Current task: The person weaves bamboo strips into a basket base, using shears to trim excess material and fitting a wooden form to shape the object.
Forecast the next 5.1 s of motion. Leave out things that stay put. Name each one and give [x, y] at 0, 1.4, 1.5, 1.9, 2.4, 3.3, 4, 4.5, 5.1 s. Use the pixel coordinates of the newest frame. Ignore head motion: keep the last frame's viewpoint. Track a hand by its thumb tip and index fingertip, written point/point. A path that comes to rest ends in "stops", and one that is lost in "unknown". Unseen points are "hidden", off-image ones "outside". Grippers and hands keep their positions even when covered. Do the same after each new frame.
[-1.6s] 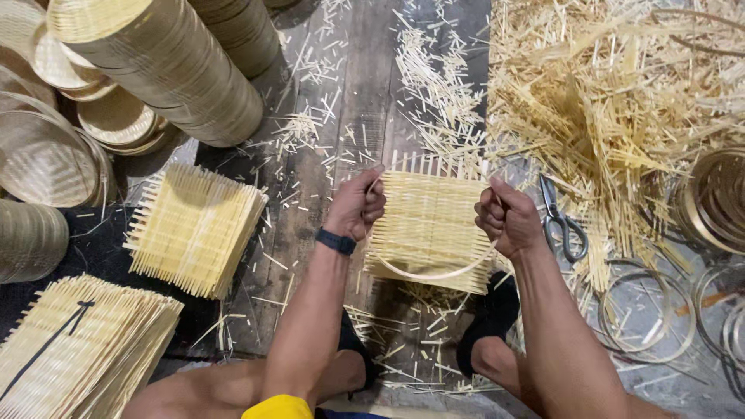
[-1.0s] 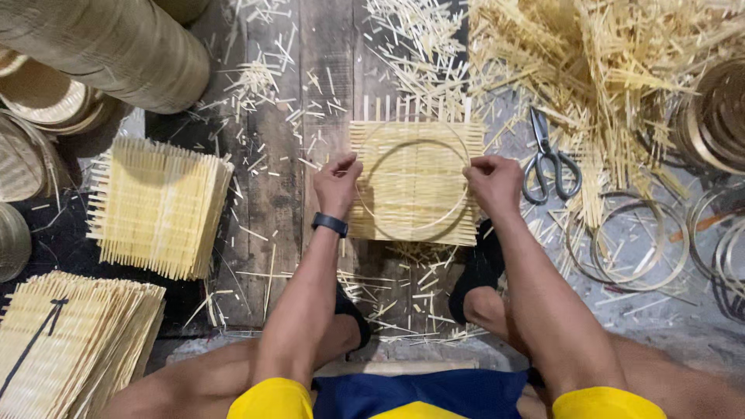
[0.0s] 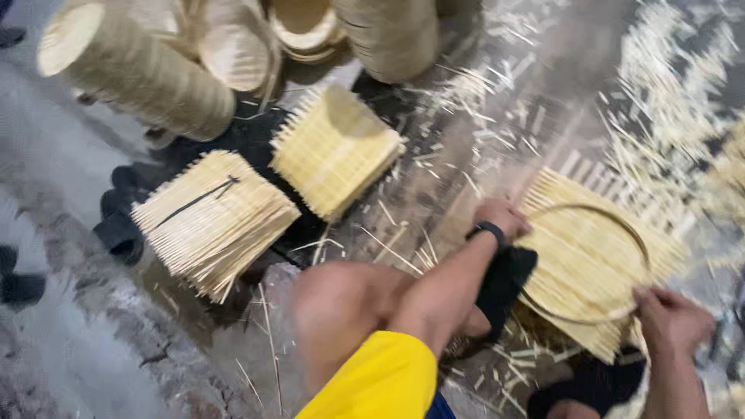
woven bamboo mat: [591, 256] [609, 255] [618, 255] [636, 247] [602, 258] [678, 288] [628, 234] [621, 237] [625, 255]
thin bamboo hoop: [582, 264] [591, 260] [596, 260] [603, 255] [588, 261] [642, 280] [606, 239] [605, 240] [610, 257]
large metal shears: outside outside outside outside outside outside [701, 369] [668, 330] [671, 288]
round wooden form with handle: hidden hidden hidden hidden hidden [640, 289] [606, 242] [605, 242] [610, 258]
left hand: [526, 229]/[521, 223] [611, 216]/[606, 211] [614, 212]/[609, 208] [629, 204]/[629, 202] [623, 209]/[605, 212] [619, 280]/[633, 259] [582, 271]/[657, 226] [610, 261]/[632, 202] [614, 277]/[639, 220]
right hand: [638, 290]/[644, 292] [519, 285]/[542, 256] [527, 283]/[549, 257] [543, 281]/[559, 258] [642, 223]/[635, 235] [728, 364]/outside [677, 371]/[688, 391] [655, 345]/[683, 345] [684, 306]/[700, 316]

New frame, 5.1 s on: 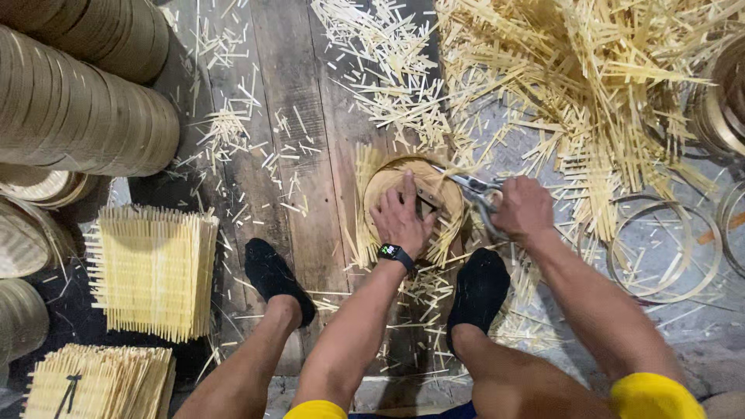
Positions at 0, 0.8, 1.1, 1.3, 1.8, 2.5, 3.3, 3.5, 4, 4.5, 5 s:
woven bamboo mat: [410, 209] [406, 210] [408, 216] [409, 219] [411, 216] [410, 221] [409, 223] [408, 223] [407, 226] [404, 225] [420, 227]
thin bamboo hoop: [413, 207] [412, 215] [413, 218] [411, 219] [412, 218] [410, 221] [409, 223] [408, 223] [407, 226] [404, 225] [420, 227]
large metal shears: [475, 191] [468, 188] [467, 186] [477, 188] [477, 187] [475, 186] [465, 186] [468, 186] [459, 190] [552, 157] [553, 162]
round wooden form with handle: [413, 208] [411, 215] [414, 219] [412, 219] [412, 218] [413, 222] [411, 224] [409, 224] [409, 226] [404, 227] [416, 233]
left hand: [432, 216]/[405, 167] [441, 225]/[429, 187] [436, 240]/[440, 198] [428, 245]/[439, 213] [436, 227]/[398, 195] [426, 240]/[411, 185] [431, 244]/[433, 202] [425, 253]/[433, 215] [436, 252]/[415, 200] [391, 184]/[378, 167] [421, 178]/[398, 176]
right hand: [491, 199]/[508, 196] [491, 192]/[504, 186] [483, 200]/[506, 181] [499, 191]/[514, 181] [499, 199]/[513, 180] [495, 191]/[512, 186] [492, 191]/[500, 189] [479, 200]/[505, 186] [475, 203]/[491, 181] [536, 193]/[580, 170] [459, 209]/[462, 209]

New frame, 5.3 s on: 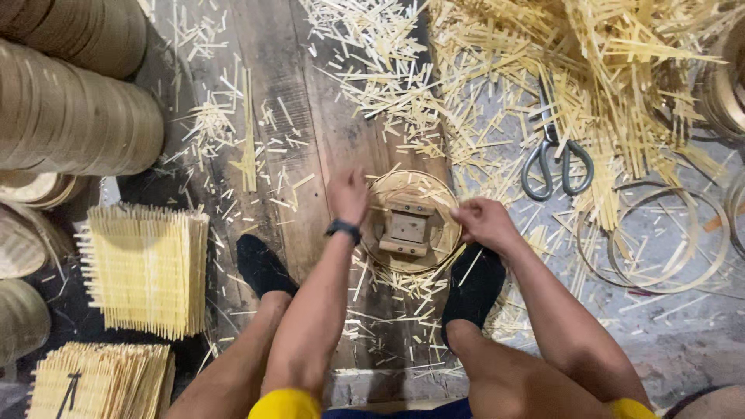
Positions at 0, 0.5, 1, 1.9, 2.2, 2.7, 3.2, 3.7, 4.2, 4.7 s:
woven bamboo mat: [410, 221] [410, 224] [407, 215] [424, 194] [418, 188] [257, 94] [209, 80] stops
thin bamboo hoop: [410, 221] [410, 224] [407, 215] [424, 194] [419, 191] [257, 94] [209, 80] stops
round wooden form with handle: [409, 226] [409, 227] [407, 217] [425, 209] [420, 207] [510, 230] [505, 238] [424, 240] [412, 238] [389, 216]
woven bamboo mat: [142, 269] [142, 269] [142, 269] [142, 269] [142, 269] [142, 269] [142, 269] [142, 269] [120, 274] [143, 261]
left hand: [362, 167]/[361, 175] [364, 210]/[357, 208] [384, 243]/[387, 240] [409, 206]/[403, 186] [391, 193]/[398, 184] [242, 138]/[247, 138] [267, 138]/[220, 154] [270, 193]/[249, 179] [178, 281]/[153, 289] [109, 260]/[101, 268]
right hand: [455, 215]/[461, 212] [455, 221]/[462, 227] [447, 236]/[447, 237] [436, 217]/[444, 202] [440, 219]/[450, 207] [543, 241]/[539, 214] [538, 246]/[538, 224] [468, 242]/[454, 222] [482, 219]/[470, 212] [459, 220]/[463, 212]

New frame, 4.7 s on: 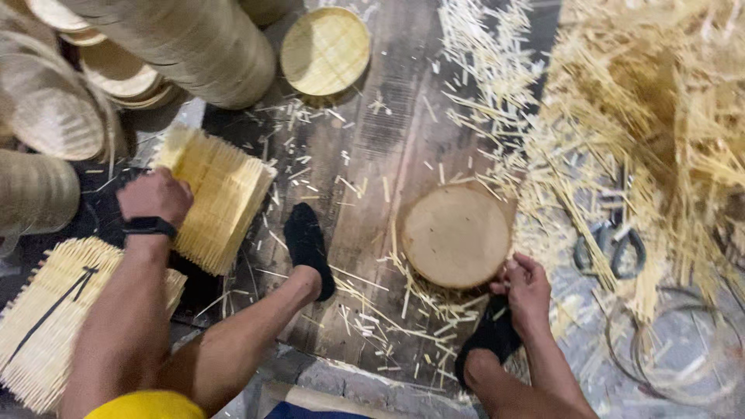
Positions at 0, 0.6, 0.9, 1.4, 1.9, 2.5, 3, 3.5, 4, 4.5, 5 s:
woven bamboo mat: [209, 196] [450, 236] [454, 240] [460, 236] [459, 219] [462, 233] stops
thin bamboo hoop: [698, 348] [698, 348] [698, 348] [698, 348] [698, 348] outside [545, 346] [524, 333] [500, 296] [461, 230] [457, 238]
left hand: [180, 183]/[168, 188] [446, 295]/[448, 284] [395, 233]/[390, 228] [400, 228]/[392, 218] [398, 218]/[382, 202] [471, 221]/[466, 207] [518, 244]/[534, 259] [475, 223]/[486, 261] [454, 217]/[441, 243] [394, 201]/[396, 205] [405, 227]/[398, 220]
right hand: [513, 261]/[514, 256] [506, 258]/[514, 254] [503, 265]/[512, 254] [506, 262]/[519, 252] [514, 246]/[535, 235] [657, 323]/[654, 323] [537, 287]/[544, 273] [496, 271]/[507, 247] [580, 236]/[565, 272] [527, 241]/[537, 235] [511, 245]/[518, 238]

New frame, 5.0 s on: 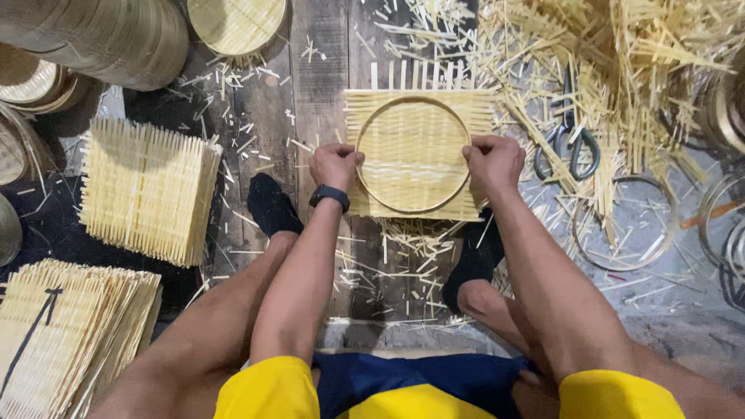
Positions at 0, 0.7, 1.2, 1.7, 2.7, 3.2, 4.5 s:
large metal shears: [568, 133] [568, 133] [568, 133] [568, 133] [568, 133] [568, 133] [546, 160]
woven bamboo mat: [417, 149] [417, 149] [417, 149] [441, 137] [412, 141] [415, 125] [418, 147]
thin bamboo hoop: [413, 155] [416, 158] [415, 162] [430, 151] [412, 142] [411, 142] [415, 147]
left hand: [359, 156]/[350, 150] [361, 156]/[355, 150] [362, 157]/[357, 152] [419, 96]/[419, 90] [411, 79]/[391, 96] [417, 121]/[403, 89] [442, 167]/[423, 107]
right hand: [467, 149]/[473, 141] [468, 151]/[477, 148] [468, 151]/[473, 149] [389, 207]/[391, 165] [444, 77]/[446, 103] [558, 84]/[555, 100] [531, 184]/[541, 180]

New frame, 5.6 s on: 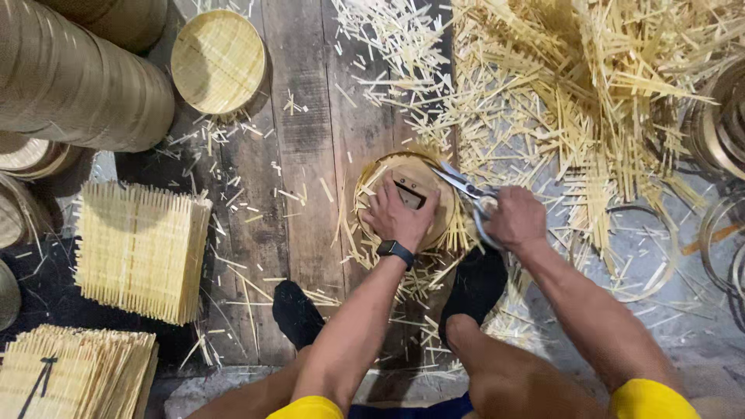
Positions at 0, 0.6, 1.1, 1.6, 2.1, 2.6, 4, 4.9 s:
large metal shears: [473, 196] [467, 188] [465, 187] [466, 186] [477, 179] [471, 191] [457, 184] [463, 182]
round wooden form with handle: [405, 200] [408, 211] [406, 212] [407, 213] [407, 212] [405, 213] [405, 212] [399, 215]
thin bamboo hoop: [405, 200] [408, 211] [406, 212] [407, 213] [407, 212] [405, 213] [405, 212] [399, 215]
left hand: [439, 197]/[385, 173] [440, 226]/[409, 177] [427, 233]/[420, 186] [427, 238]/[434, 198] [431, 242]/[432, 208] [430, 228]/[387, 181] [421, 241]/[431, 205] [424, 252]/[415, 244]
right hand: [481, 211]/[506, 205] [477, 206]/[510, 200] [485, 194]/[493, 188] [486, 197]/[497, 190] [495, 189]/[508, 185] [487, 203]/[500, 195] [473, 193]/[493, 190] [475, 196]/[491, 198]

